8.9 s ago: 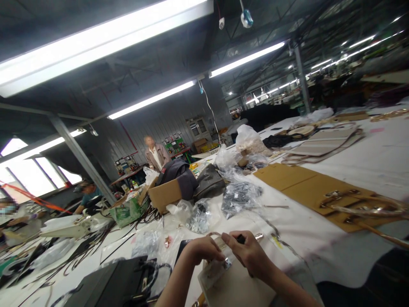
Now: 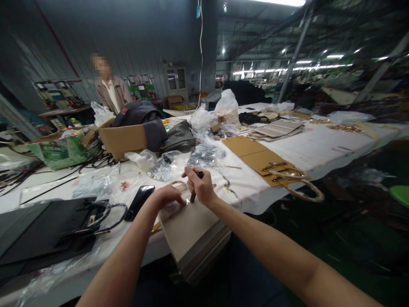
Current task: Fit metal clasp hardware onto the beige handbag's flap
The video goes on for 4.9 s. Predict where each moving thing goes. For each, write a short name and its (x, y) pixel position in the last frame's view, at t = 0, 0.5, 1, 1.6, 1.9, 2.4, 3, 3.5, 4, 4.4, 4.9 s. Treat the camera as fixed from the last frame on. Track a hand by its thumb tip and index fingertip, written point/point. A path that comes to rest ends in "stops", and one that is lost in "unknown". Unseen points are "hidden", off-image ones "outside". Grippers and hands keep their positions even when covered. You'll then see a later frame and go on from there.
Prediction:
beige handbag: (194, 229) (188, 224) (187, 215) (194, 228) (195, 229) (194, 229) (193, 222) (193, 220) stops

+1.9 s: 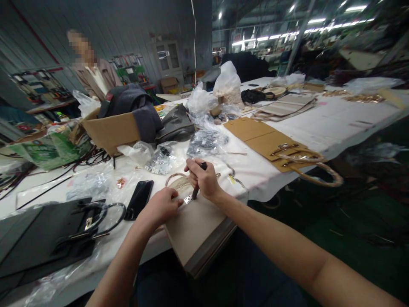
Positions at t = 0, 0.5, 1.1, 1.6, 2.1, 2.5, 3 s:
beige handbag: (198, 225) (198, 227) (196, 220) (196, 217) stops
left hand: (180, 201)/(178, 201) (185, 203)/(180, 201) (188, 207)/(177, 198) stops

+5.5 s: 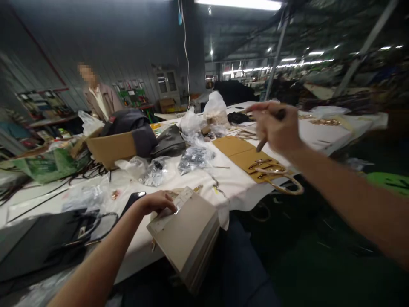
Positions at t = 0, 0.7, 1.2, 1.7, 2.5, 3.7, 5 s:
dark metal hand tool: (270, 131) (182, 195) (177, 196) (178, 198) (182, 194) (181, 197) (176, 194)
right hand: (277, 108)/(249, 113) (173, 178)/(174, 189) (167, 181)/(173, 194) (169, 182)/(175, 195) (170, 181)/(177, 195) (171, 183)/(180, 196) (158, 178)/(172, 187)

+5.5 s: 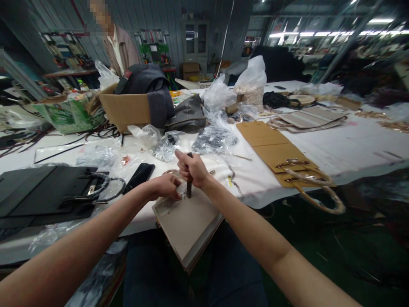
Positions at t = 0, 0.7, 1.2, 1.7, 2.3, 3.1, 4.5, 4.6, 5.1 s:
beige handbag: (188, 218) (187, 221) (183, 218) (180, 221) (184, 226) (180, 223) (181, 222) (182, 221) (178, 225)
dark metal hand tool: (189, 177) (188, 179) (179, 176) (189, 188) (186, 190) (175, 181) (172, 180) (173, 182) (180, 192)
right hand: (172, 151)/(186, 166) (174, 154)/(187, 169) (158, 151)/(177, 165) (187, 166)/(197, 182) (174, 168)/(188, 181) (152, 156)/(174, 167) (147, 155)/(170, 167) (149, 157)/(173, 169) (169, 172)/(184, 185)

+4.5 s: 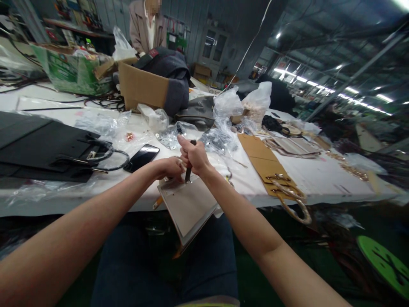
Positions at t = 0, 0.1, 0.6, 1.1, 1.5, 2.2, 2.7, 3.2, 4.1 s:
dark metal hand tool: (190, 162) (192, 164) (200, 173) (211, 169) (208, 170) (227, 167) hidden hidden hidden
left hand: (183, 183)/(182, 176) (182, 184)/(182, 178) (180, 183)/(181, 178) (184, 184)/(185, 180) (184, 183)/(181, 176) (171, 188)/(156, 178) (170, 188)/(163, 182) (171, 193)/(166, 188) (167, 184)/(161, 180)
right hand: (177, 132)/(190, 150) (180, 134)/(193, 152) (198, 152)/(201, 169) (217, 143)/(214, 161) (209, 146)/(208, 164) (210, 152)/(219, 159) (204, 171)/(202, 164) (202, 173)/(200, 166) (200, 169)/(196, 162)

